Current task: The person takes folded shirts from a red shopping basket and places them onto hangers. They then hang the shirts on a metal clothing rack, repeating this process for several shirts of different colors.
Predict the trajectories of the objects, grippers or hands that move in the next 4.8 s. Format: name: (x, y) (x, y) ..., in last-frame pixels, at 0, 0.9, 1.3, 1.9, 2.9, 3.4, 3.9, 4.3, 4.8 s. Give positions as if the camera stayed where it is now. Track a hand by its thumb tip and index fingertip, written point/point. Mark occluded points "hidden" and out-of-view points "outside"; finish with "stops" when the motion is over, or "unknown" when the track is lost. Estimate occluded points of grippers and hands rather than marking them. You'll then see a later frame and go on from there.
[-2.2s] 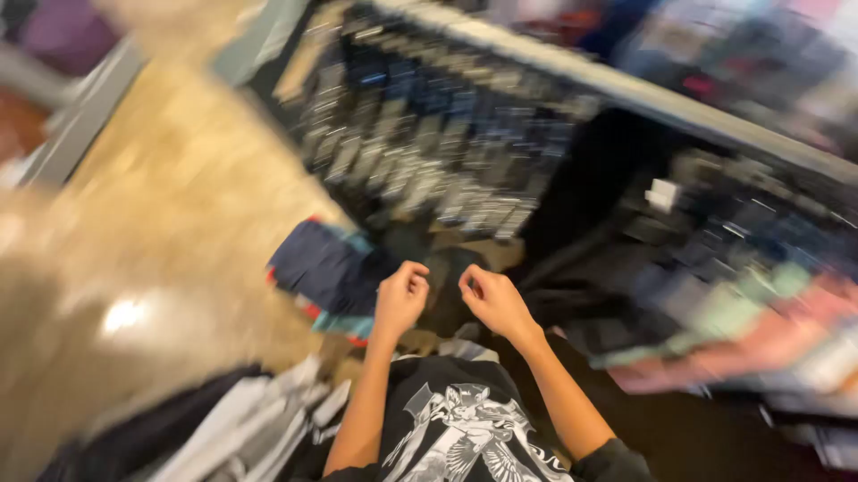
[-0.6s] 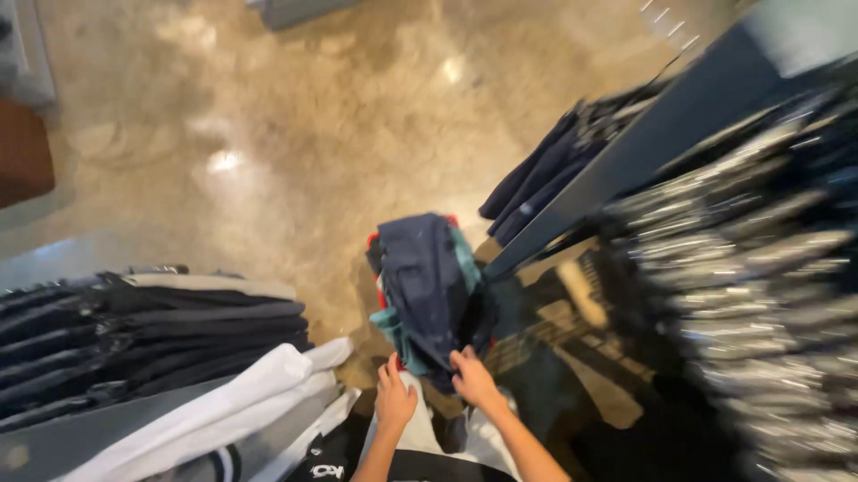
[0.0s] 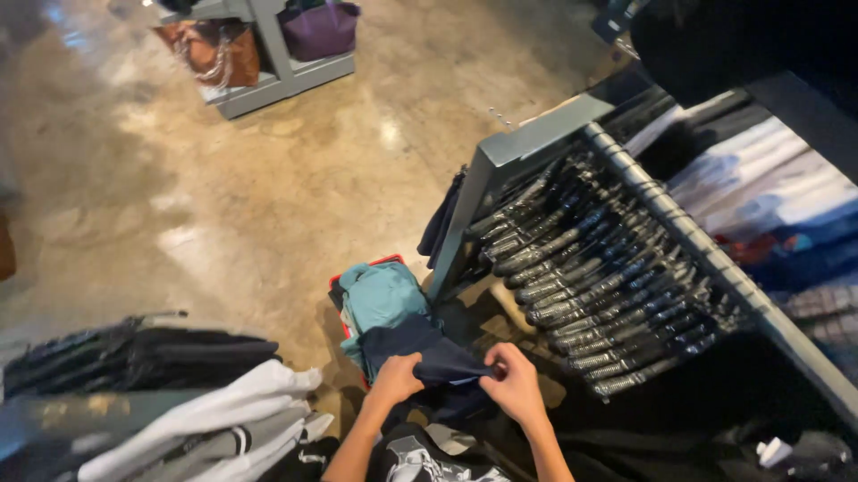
navy polo shirt: (426, 364) (451, 395) (490, 440) (532, 438) (605, 417) (517, 421) (519, 432) outside outside
black plastic hanger: (664, 364) (664, 364) (697, 399) outside outside (623, 467) (594, 450) (621, 472) outside
left hand: (419, 382)/(420, 361) (461, 382)/(465, 366) (485, 395)/(489, 383) (539, 382)/(545, 365) outside outside outside outside outside
right hand: (486, 381)/(491, 366) (632, 413)/(658, 415) (648, 423)/(643, 422) outside outside outside/(621, 479) (611, 477)/(610, 464) outside outside

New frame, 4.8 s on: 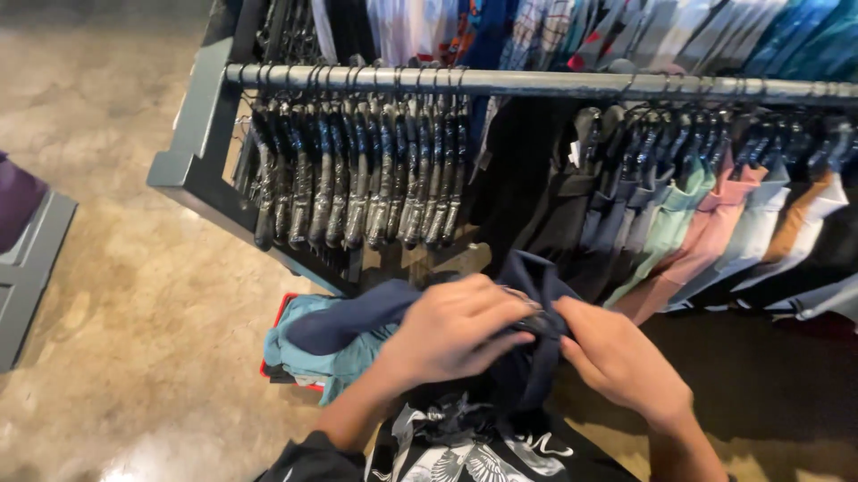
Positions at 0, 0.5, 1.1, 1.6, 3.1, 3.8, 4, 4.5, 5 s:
navy polo shirt: (496, 341) (598, 388) (543, 259) (537, 255) (559, 259) (550, 252) (549, 250) (555, 249) (556, 245)
black plastic hanger: (534, 321) (683, 334) (600, 136) (569, 144) (565, 125) stops
left hand: (527, 341)/(527, 312) (682, 324)/(714, 281) (541, 189)/(537, 172) (528, 172)/(543, 157) (526, 196)/(525, 192) (525, 197)/(519, 193) (524, 197)/(521, 194) (540, 193)/(539, 179) (535, 199)/(539, 186)
right hand: (560, 344)/(554, 309) outside/(779, 450) (617, 214)/(619, 206) (595, 208)/(593, 201) (529, 212)/(533, 210) (533, 215)/(532, 209) (525, 216)/(527, 210) (526, 217)/(533, 211) (528, 218)/(537, 215)

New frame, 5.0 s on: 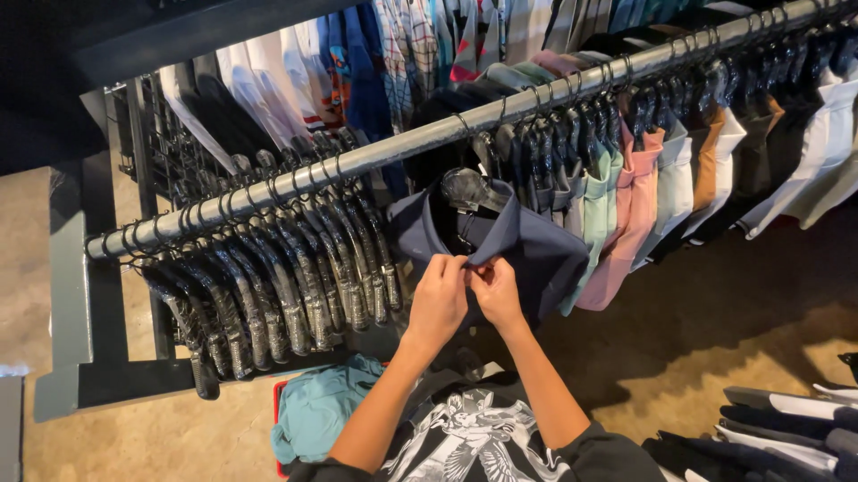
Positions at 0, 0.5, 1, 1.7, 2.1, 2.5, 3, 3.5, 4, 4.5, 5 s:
navy polo shirt: (507, 252) (507, 254) (508, 249) (459, 222) (468, 237) stops
teal polo shirt: (319, 408) (319, 408) (319, 408) (319, 408) (319, 408) (319, 408) (319, 408) outside outside outside outside
left hand: (463, 271)/(462, 257) (465, 264)/(459, 256) (449, 255)/(446, 243) (490, 242)/(469, 213) (452, 313)/(437, 286) (394, 421)/(395, 413) (392, 481)/(396, 474) (372, 465)/(371, 463) (344, 456)/(335, 458) (297, 473)/(286, 470) outside
right hand: (467, 272)/(474, 265) (469, 270)/(486, 281) (466, 261)/(479, 267) (488, 270)/(497, 247) (438, 323)/(437, 318) (371, 443)/(371, 437) (384, 431)/(387, 431) (379, 405)/(371, 390) (363, 443)/(351, 431) outside outside

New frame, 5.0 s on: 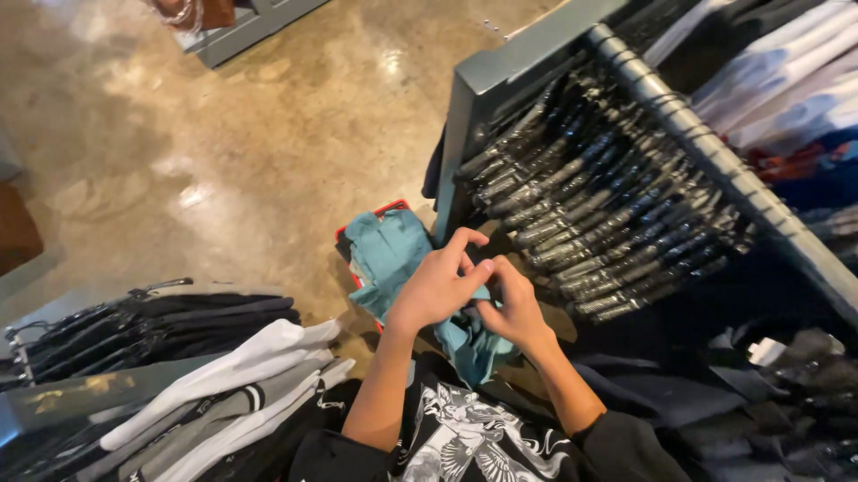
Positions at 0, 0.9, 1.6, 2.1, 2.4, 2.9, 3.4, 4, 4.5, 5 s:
teal polo shirt: (469, 335) (511, 325) (523, 367) (527, 366) (532, 344) (547, 358) (558, 393) (498, 306) (474, 341) (492, 366)
black plastic hanger: hidden (696, 305) (711, 308) (818, 385) outside outside (645, 474) (629, 457) (651, 421) (572, 372)
left hand: (489, 268)/(482, 245) (517, 279)/(532, 265) (553, 329)/(560, 305) (574, 334)/(574, 314) (585, 311)/(582, 293) (601, 337)/(614, 322) (623, 391)/(641, 373) (595, 447)/(647, 447) (596, 410)/(623, 384) (566, 395)/(584, 362)
right hand: (480, 294)/(484, 269) (568, 356)/(579, 351) (654, 324)/(674, 321) (740, 428)/(756, 412) outside outside outside outside/(619, 445) (562, 376)/(573, 363) (634, 449)/(637, 441)

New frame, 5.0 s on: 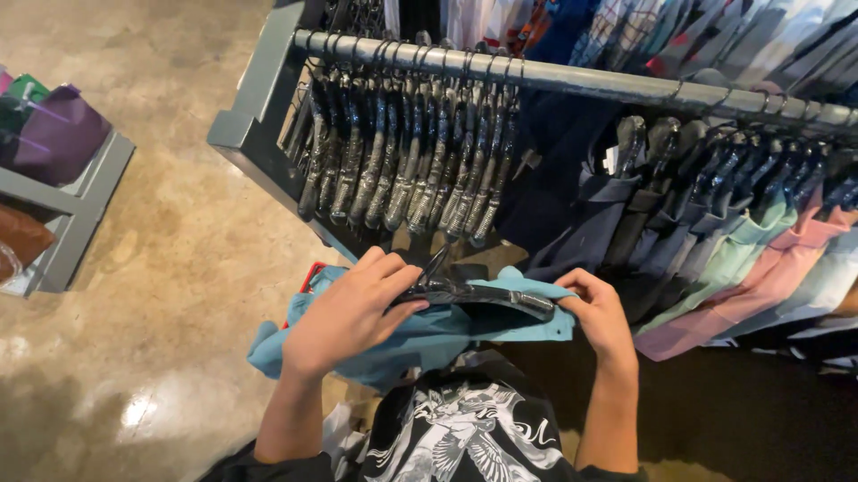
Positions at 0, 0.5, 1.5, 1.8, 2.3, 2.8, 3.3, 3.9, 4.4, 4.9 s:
teal polo shirt: (416, 335) (535, 352) (613, 316) (607, 288) (550, 230) (579, 246) (599, 232) stops
black plastic hanger: (442, 289) (604, 294) (743, 271) (734, 184) (630, 108) (632, 118) (645, 92) stops
left hand: (424, 310)/(418, 278) (497, 349)/(510, 323) (671, 321)/(707, 273) (668, 214)/(692, 175) (531, 172)/(557, 153) (542, 167)/(557, 165) (550, 216)/(545, 205) (554, 203)/(547, 201) stops
right hand: (559, 300)/(556, 293) (634, 430)/(638, 358) (601, 355)/(598, 343) (597, 279)/(594, 269) (573, 176)/(565, 175) (595, 195)/(586, 192) (577, 221)/(592, 217) (561, 221)/(581, 213) (554, 218)/(572, 213) (563, 217)/(568, 210)

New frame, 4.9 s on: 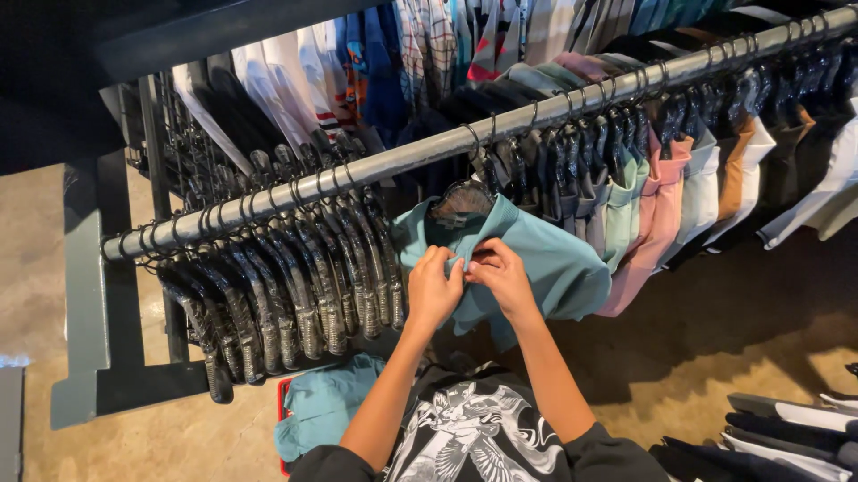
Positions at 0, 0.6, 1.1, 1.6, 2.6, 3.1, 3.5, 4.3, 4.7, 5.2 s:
teal polo shirt: (509, 265) (509, 264) (491, 267) (456, 227) (481, 220) stops
teal polo shirt: (324, 404) (324, 404) (324, 404) (324, 404) (324, 404) (324, 404) outside outside outside outside
left hand: (462, 261)/(452, 261) (458, 256)/(454, 255) (439, 244)/(437, 234) (475, 247)/(462, 217) outside/(412, 480) outside outside outside outside outside
right hand: (471, 262)/(472, 251) (466, 263)/(480, 264) (502, 267)/(503, 259) (467, 277)/(482, 256) (450, 458)/(447, 445) (434, 428)/(435, 423) (380, 371)/(375, 364) outside outside outside

